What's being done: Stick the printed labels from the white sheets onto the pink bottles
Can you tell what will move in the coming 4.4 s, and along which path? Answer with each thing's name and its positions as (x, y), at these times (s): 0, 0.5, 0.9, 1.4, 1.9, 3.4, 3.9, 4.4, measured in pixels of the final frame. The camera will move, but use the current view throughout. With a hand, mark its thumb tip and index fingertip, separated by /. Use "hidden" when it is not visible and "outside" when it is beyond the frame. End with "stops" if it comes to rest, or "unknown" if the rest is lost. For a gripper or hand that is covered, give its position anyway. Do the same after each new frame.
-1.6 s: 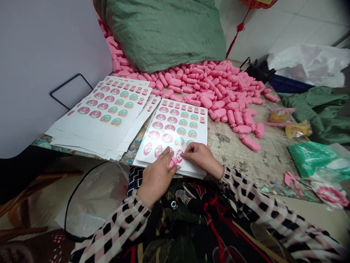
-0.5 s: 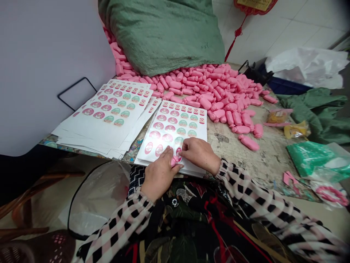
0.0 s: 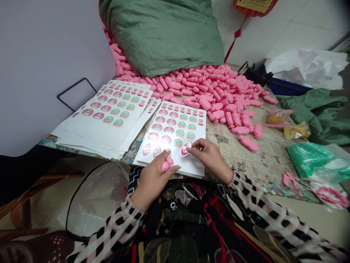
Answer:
pink plastic bottle: (167, 164) (170, 162) (171, 162) (172, 162) (175, 165) hidden hidden hidden
pink plastic bottle: (249, 144) (249, 144) (249, 144) (249, 144) (249, 144) (238, 142) (165, 162) (157, 161)
oval pink label: (186, 149) (172, 159) (173, 160) (174, 161) (177, 164) hidden hidden hidden
left hand: (176, 166)/(170, 152) (166, 143)/(177, 151) (169, 142)/(181, 149) (170, 146)/(182, 148) (185, 162)/(184, 156) (153, 178)/(155, 172) (161, 152)/(172, 152) (163, 164)/(161, 150)
right hand: (188, 148)/(192, 149) (177, 159)/(182, 159) (177, 162)/(181, 161) (178, 162)/(183, 162) (181, 166)/(183, 166) (233, 144)/(238, 142) (183, 152)/(179, 146) (177, 149)/(176, 151)

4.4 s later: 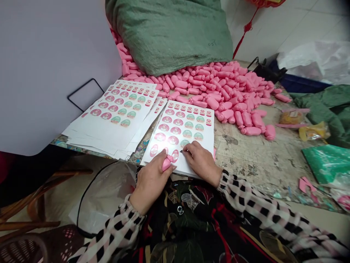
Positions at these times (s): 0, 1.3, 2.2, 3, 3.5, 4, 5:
pink plastic bottle: (166, 164) (166, 165) (175, 177) (168, 177) (173, 163) (177, 166) hidden
oval pink label: (175, 156) (175, 156) (175, 156) (183, 149) (176, 160) (178, 162) hidden
left hand: (171, 166)/(169, 151) (174, 167)/(170, 153) (177, 181)/(182, 162) (176, 178)/(175, 160) (169, 145)/(182, 148) (179, 151)/(185, 149) unknown
right hand: (185, 151)/(184, 152) (183, 155)/(183, 157) (179, 155)/(183, 158) (186, 149)/(193, 151) (182, 160)/(188, 160) (184, 161)/(188, 163) (251, 135)/(250, 132)

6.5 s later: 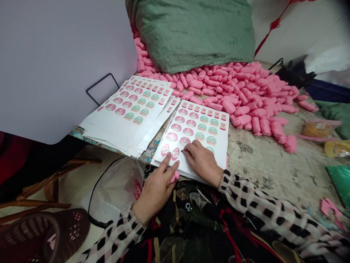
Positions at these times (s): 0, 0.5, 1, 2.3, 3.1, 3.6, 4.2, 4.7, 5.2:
pink plastic bottle: (174, 176) (176, 177) (176, 176) (168, 168) (185, 169) (167, 180) hidden hidden hidden
pink plastic bottle: hidden hidden hidden hidden hidden hidden (239, 122) (185, 176) (172, 172)
oval pink label: (175, 153) (175, 153) (175, 153) (178, 159) (184, 163) (163, 177) hidden hidden hidden
left hand: (174, 177)/(179, 164) (174, 177)/(181, 163) (176, 176)/(181, 161) (162, 147)/(176, 149) (194, 161)/(192, 151) (176, 175)/(170, 168) (137, 179)/(138, 172) (187, 169)/(188, 154) (171, 177)/(175, 166)
right hand: (186, 151)/(186, 152) (185, 152)/(184, 154) (183, 154)/(183, 157) (186, 157)/(191, 159) (193, 163)/(195, 165) (191, 161)/(194, 155) (241, 127)/(237, 120) (191, 163)/(187, 156) (176, 146)/(175, 146)

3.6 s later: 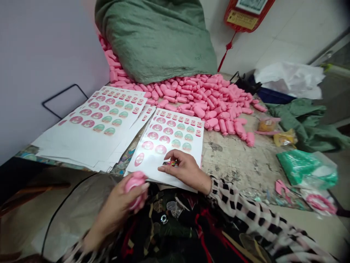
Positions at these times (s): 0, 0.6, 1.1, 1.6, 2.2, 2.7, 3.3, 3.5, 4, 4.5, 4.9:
pink plastic bottle: hidden (209, 125) (156, 183) (147, 182) (149, 181) (148, 181) (148, 181) (149, 180) (148, 182) (128, 180) (140, 171)
oval pink label: (139, 159) (139, 159) (139, 159) (139, 159) (139, 159) (139, 159) (139, 159) (140, 161) (146, 160) (156, 164) (154, 169)
left hand: (148, 184)/(144, 177) (109, 196)/(111, 189) (156, 176)/(161, 161) (146, 187)/(151, 175) (147, 185)/(151, 170) (148, 186)/(152, 169) (147, 185)/(152, 168) (147, 185)/(152, 170) (148, 185)/(152, 169) (143, 180)/(139, 168) (156, 174)/(147, 164)
right hand: (163, 167)/(167, 160) (211, 130)/(207, 123) (159, 169)/(157, 163) (151, 154)/(151, 154) (148, 155)/(151, 156) (148, 159)/(149, 161) (144, 159)/(149, 161) (143, 156)/(147, 158) (150, 155)/(155, 157) (160, 161)/(166, 161) (167, 160)/(168, 160)

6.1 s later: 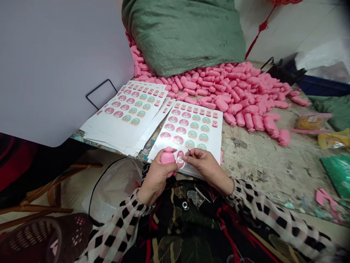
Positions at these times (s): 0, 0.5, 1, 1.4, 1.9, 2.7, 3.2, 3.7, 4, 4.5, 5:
pink plastic bottle: (168, 159) (170, 161) (172, 159) (174, 159) stops
oval pink label: (180, 159) (197, 142) (180, 160) (177, 160) stops
left hand: (183, 163)/(173, 153) (183, 158)/(176, 151) (166, 145)/(179, 146) (166, 145)/(180, 147) stops
right hand: (183, 157)/(187, 160) (200, 142)/(201, 145) (181, 157)/(187, 160) (177, 157)/(184, 159) (176, 157)/(183, 160) stops

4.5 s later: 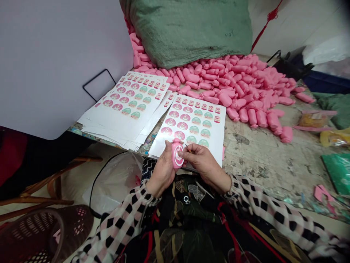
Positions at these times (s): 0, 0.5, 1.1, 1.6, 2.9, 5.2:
small thin picking tool: (186, 147) (186, 148) (186, 152) (185, 155) hidden hidden
left hand: (169, 141)/(183, 144) (169, 141)/(184, 144) (167, 141)/(183, 145) (167, 141)/(182, 145) (165, 140)/(180, 147) (129, 175)/(124, 173)
right hand: (179, 152)/(186, 156) (177, 153)/(186, 156) (177, 155)/(182, 158) (174, 159)/(185, 149) unknown

